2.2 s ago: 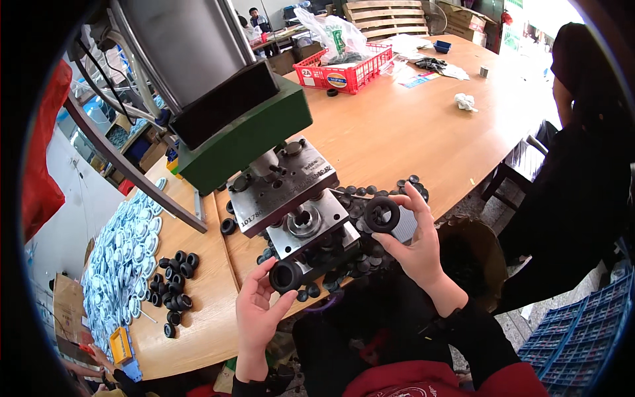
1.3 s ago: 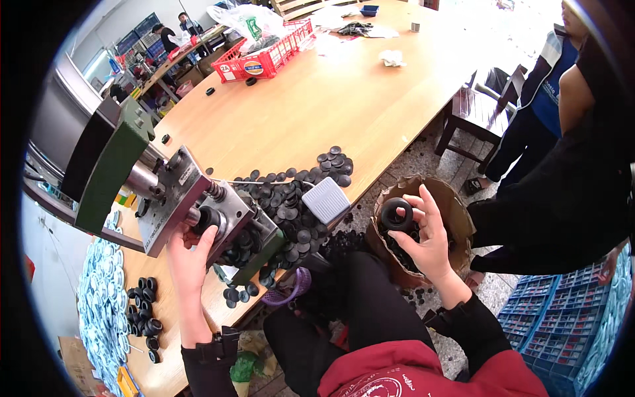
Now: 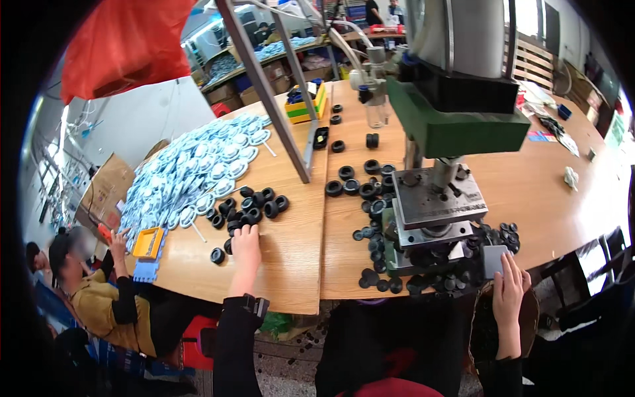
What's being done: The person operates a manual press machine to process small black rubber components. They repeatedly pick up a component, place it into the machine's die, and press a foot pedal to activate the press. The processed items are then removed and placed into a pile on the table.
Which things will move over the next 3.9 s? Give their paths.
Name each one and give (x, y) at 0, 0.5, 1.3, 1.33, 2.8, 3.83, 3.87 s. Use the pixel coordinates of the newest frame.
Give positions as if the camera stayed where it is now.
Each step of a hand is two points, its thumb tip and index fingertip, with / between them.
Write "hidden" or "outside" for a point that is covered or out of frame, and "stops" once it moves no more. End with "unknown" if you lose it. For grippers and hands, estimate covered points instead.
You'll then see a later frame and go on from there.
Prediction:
black rubber toy tire: hidden (352, 254) (397, 229) (401, 229) (421, 219) (435, 216) (435, 216)
left hand: (256, 243)/(256, 225) (364, 274)/(355, 233) (425, 249)/(406, 216) (427, 246)/(408, 214) (441, 232)/(430, 209) (367, 246)/(353, 227) (351, 244)/(337, 226)
right hand: (499, 274)/(505, 257) (425, 218)/(443, 207) (509, 312)/(529, 297) (509, 310)/(527, 295) (508, 297)/(515, 283) (484, 267)/(495, 253) (484, 266)/(495, 253)

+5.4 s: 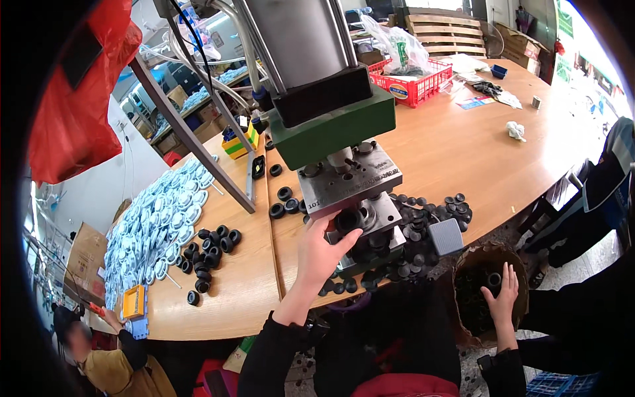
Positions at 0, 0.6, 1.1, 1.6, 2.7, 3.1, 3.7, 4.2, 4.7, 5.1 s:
black rubber toy tire: (346, 221) (353, 215) (362, 215) (370, 214) hidden hidden hidden hidden hidden hidden
black rubber toy tire: hidden hidden hidden (278, 269) (348, 214) (370, 224) hidden hidden hidden hidden
bunch of black rubber toy tires: (209, 252) (209, 252) (209, 252) (209, 252) (209, 252) (209, 252) (235, 242) (243, 237) (250, 236) (273, 224)
left hand: (357, 233)/(337, 209) (369, 220)/(346, 202) (241, 248)/(227, 230) (283, 280)/(272, 248) (360, 225)/(340, 206) (248, 248)/(234, 239) (246, 274)/(213, 261) (273, 263)/(260, 247) (262, 243)/(248, 223) (286, 236)/(269, 224)
right hand: (485, 289)/(508, 263) (443, 251)/(449, 228) (451, 252)/(456, 230) (352, 220)/(372, 197) (445, 247)/(452, 227) (448, 245)/(449, 230) (296, 286)/(279, 263) (261, 247)/(257, 225) (264, 252)/(265, 238) (287, 245)/(291, 237)

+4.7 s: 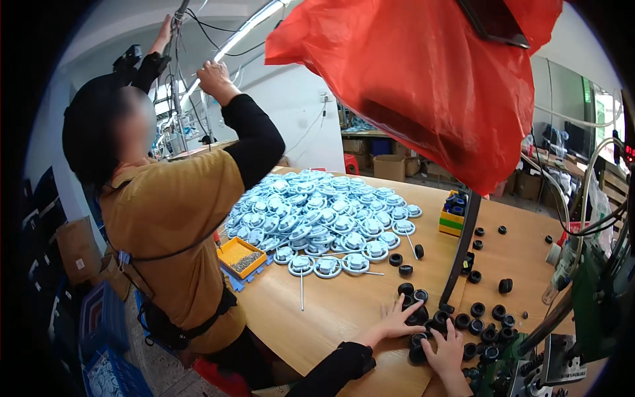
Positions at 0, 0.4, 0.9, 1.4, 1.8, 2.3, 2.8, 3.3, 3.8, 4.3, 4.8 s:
black rubber toy tire: hidden hidden hidden hidden (414, 324) (412, 325) outside (530, 379) (532, 375) (533, 379) (531, 381)
bunch of black rubber toy tires: (425, 323) (457, 332) (466, 336) (465, 342) stops
left hand: (423, 332)/(422, 302) (450, 344)/(445, 323) (454, 350)/(458, 325) (442, 332)/(432, 320) (420, 327)/(419, 318) (423, 332)/(408, 314) outside (531, 392)/(528, 370) (535, 386)/(527, 368) (538, 388)/(535, 367) outside/(528, 377)
right hand: (424, 344)/(433, 332) (451, 356)/(455, 350) (462, 363)/(467, 353) (444, 395)/(450, 383) outside outside outside outside unknown

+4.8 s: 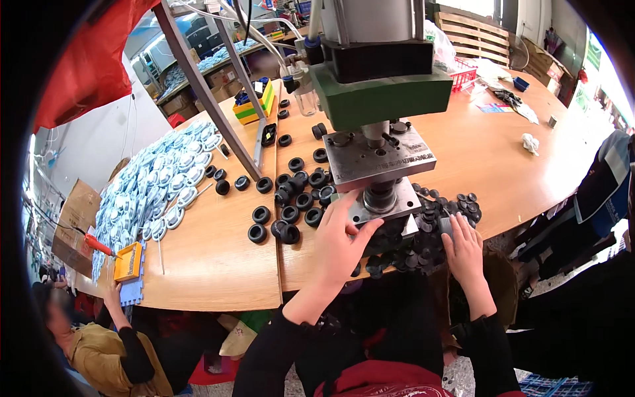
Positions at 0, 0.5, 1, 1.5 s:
black rubber toy tire: (380, 196) (380, 196) (425, 224) (410, 218)
black rubber toy tire: (290, 234) (291, 236) (299, 241) (344, 220)
left hand: (381, 222)/(360, 196) (294, 248)/(294, 222) (306, 256)/(293, 224) (351, 237)/(333, 204)
right hand: (446, 236)/(455, 219) (456, 241)/(461, 224) (408, 220)/(420, 200) (401, 230)/(424, 204)

